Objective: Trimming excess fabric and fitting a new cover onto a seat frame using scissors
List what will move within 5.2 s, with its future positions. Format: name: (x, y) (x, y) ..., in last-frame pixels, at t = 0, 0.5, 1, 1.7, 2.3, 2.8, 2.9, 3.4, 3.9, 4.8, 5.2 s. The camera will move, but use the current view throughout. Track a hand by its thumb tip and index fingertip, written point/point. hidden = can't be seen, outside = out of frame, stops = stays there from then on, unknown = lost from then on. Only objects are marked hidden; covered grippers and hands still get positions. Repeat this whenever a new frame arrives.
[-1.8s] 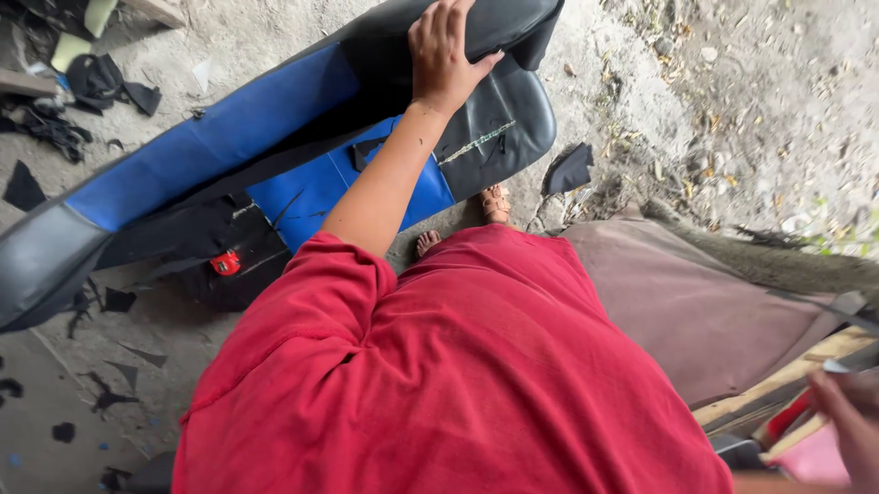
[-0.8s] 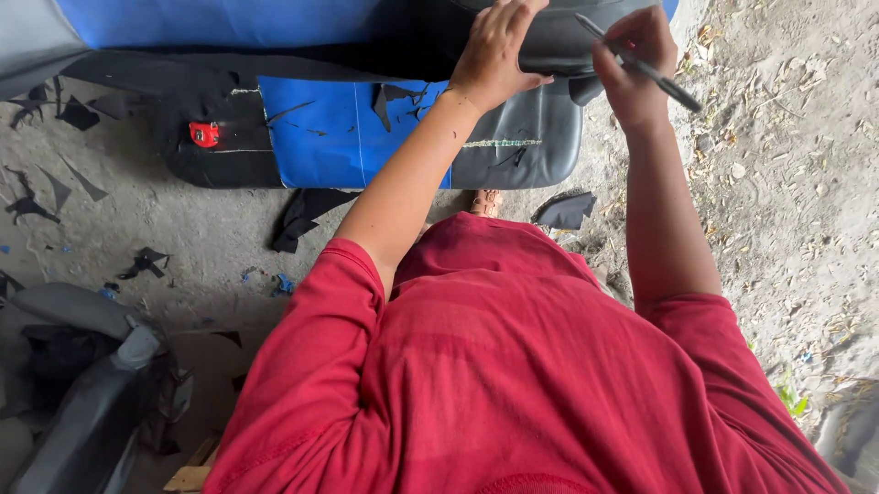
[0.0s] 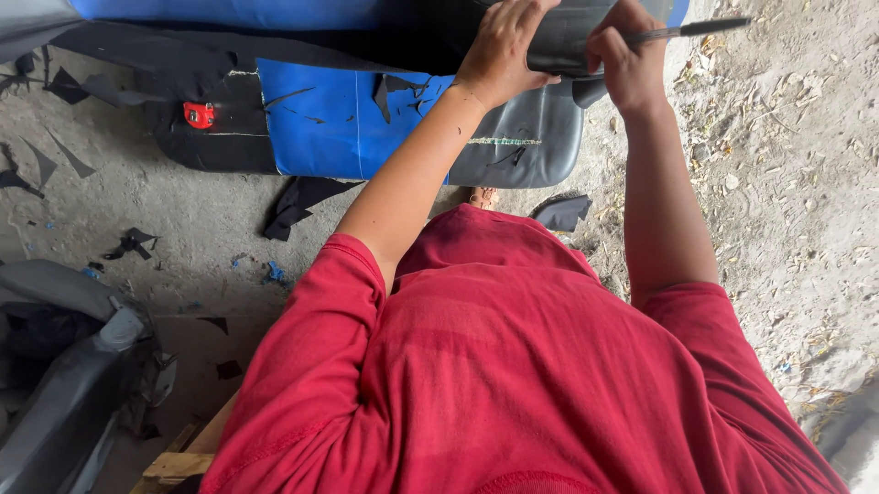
black pen: (670, 32) (659, 46) (672, 95) (703, 306) outside hidden hidden hidden hidden hidden hidden
black fabric seat cover panel: (302, 48) (302, 48) (302, 48) (302, 48) (302, 48) (302, 48) (302, 48) (355, 66) (349, 67) (323, 81) (329, 84)
left hand: (558, 81)/(558, 5) (554, 79)/(555, 4) (557, 84)/(559, 8) (567, 87)/(587, 28) (590, 115)/(611, 73) (579, 96)/(597, 54) (578, 93)/(588, 60) (570, 82)/(576, 65) (574, 80)/(575, 66) (570, 81)/(576, 65) (577, 84)/(577, 67)
right hand: (597, 38)/(590, 46) (593, 41)/(592, 48) (613, 71)/(614, 70) (654, 291)/(660, 294) outside (678, 455)/(685, 460) (672, 342)/(676, 344) (582, 84)/(585, 92) (587, 84)/(591, 100) (590, 83)/(589, 100) (588, 86)/(594, 93)

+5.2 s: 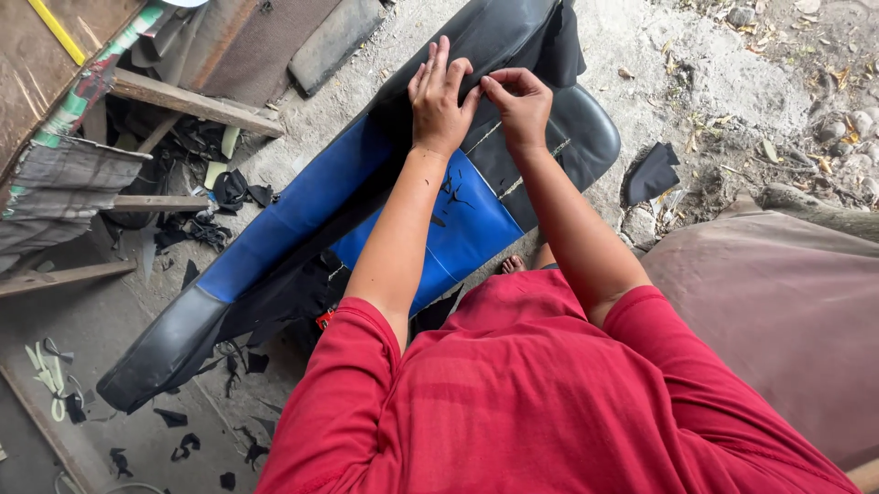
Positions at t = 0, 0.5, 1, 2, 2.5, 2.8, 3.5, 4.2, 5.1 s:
black fabric seat cover panel: (336, 226) (331, 226) (333, 224) (323, 221) (312, 245) (316, 228) (322, 223) (302, 245) (496, 126)
left hand: (482, 83)/(470, 74) (482, 81)/(469, 71) (476, 81)/(476, 68) (473, 73)/(476, 77) (479, 78)/(471, 65) (478, 84)/(475, 84) (479, 68)/(488, 77) (488, 79)/(484, 78) (506, 88)/(507, 87)
right hand: (484, 76)/(493, 76) (500, 95)/(508, 97) (481, 76)/(493, 75) (486, 80)/(490, 73) (476, 93)/(477, 86) (482, 93)/(477, 87) (481, 86)/(484, 86) (492, 87)/(493, 84) outside

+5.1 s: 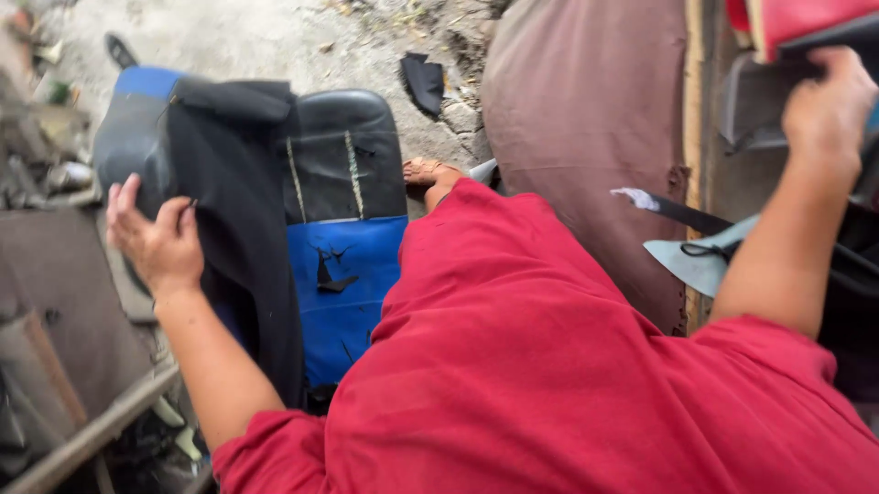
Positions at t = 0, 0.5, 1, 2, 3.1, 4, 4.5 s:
black fabric seat cover panel: (240, 220) (257, 241) (252, 248) (235, 197) (228, 179) (244, 207) (244, 207)
left hand: (189, 206)/(187, 205) (188, 206)/(184, 201) (184, 207)/(182, 207) (169, 207)/(165, 211) (167, 209)/(163, 214) (164, 228)/(162, 226) (203, 215)/(205, 211)

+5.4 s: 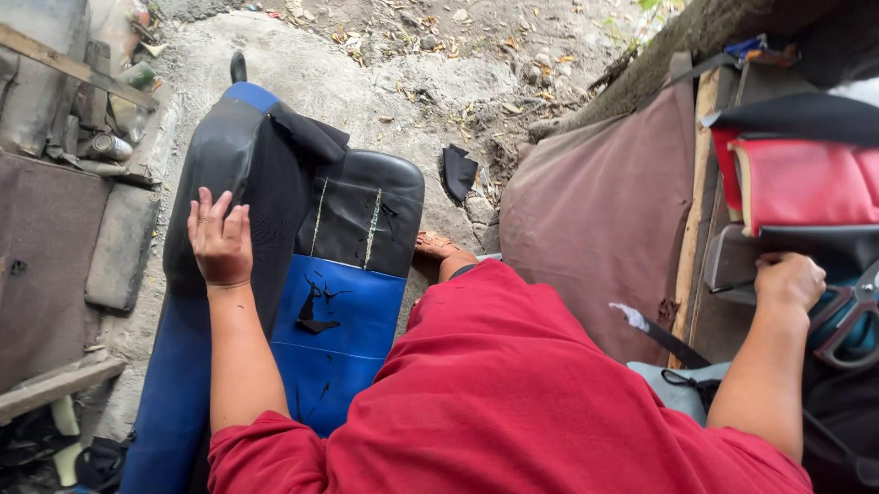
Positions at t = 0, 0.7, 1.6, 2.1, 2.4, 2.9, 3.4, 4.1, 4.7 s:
black fabric seat cover panel: (275, 213) (275, 213) (203, 373) (200, 365) (199, 368) (195, 373) (188, 372) (180, 355) (169, 358)
left hand: (243, 203)/(239, 208) (231, 194)/(231, 199) (219, 194)/(216, 194) (214, 191)/(213, 191) (215, 191)/(214, 192) (221, 196)/(211, 190) (212, 196)/(210, 193) (211, 189)/(208, 187) (201, 187)/(200, 189)
right hand: (757, 259)/(760, 255) (418, 189)/(421, 186) (245, 202)/(245, 196) (240, 199)/(236, 190) (232, 198)/(230, 198) (224, 188)/(222, 191) (223, 192)/(217, 195) (206, 182)/(206, 187) (204, 183)/(200, 179)

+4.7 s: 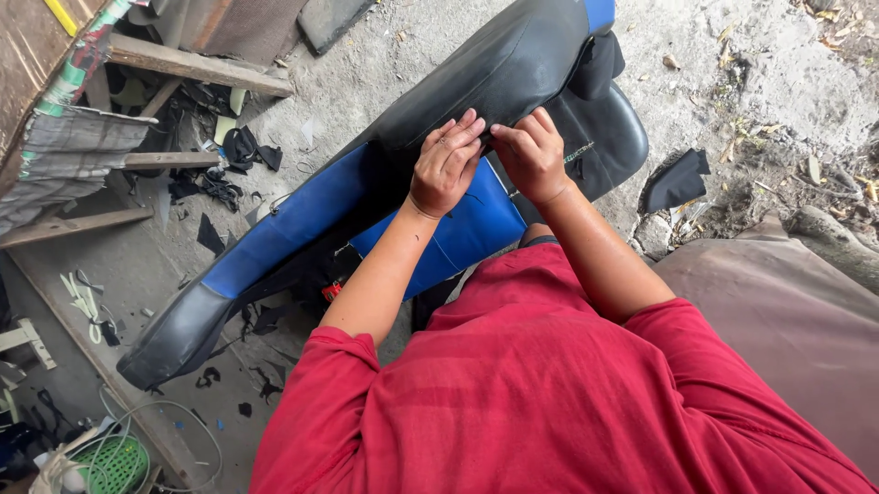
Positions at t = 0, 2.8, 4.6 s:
left hand: (487, 142)/(485, 143) (462, 68)/(458, 55) (703, 172)/(698, 189)
right hand: (491, 133)/(491, 125) outside outside

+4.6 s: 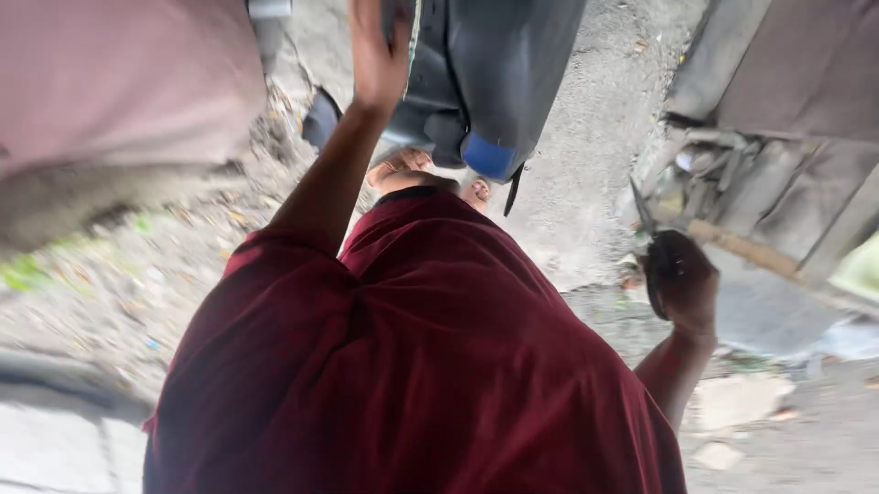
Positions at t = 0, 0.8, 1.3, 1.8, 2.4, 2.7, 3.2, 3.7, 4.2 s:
scissors with maroon and grey handles: (657, 254) (412, 94) (403, 82) (433, 64) (433, 85) (424, 85) (409, 95) (413, 99) (412, 103)
black fabric seat cover panel: (437, 75) (442, 46) (410, 69) (422, 59) (426, 58) (410, 65) (396, 70) (400, 74) (393, 87)
left hand: (400, 46)/(394, 30) (449, 166)/(442, 158) (433, 154)/(424, 148) (436, 152)/(432, 147) (445, 153)/(444, 150) (436, 153)/(435, 154) (434, 151)/(439, 149) (435, 152)/(440, 146) (418, 155)/(421, 152)
right hand: (642, 255)/(659, 235) (430, 91)/(396, 78) (417, 68)/(383, 70) (450, 64)/(424, 49) (438, 101)/(437, 68) (404, 97)/(455, 93) (386, 101)/(436, 114) (394, 117)/(439, 116) (392, 120)/(435, 115)

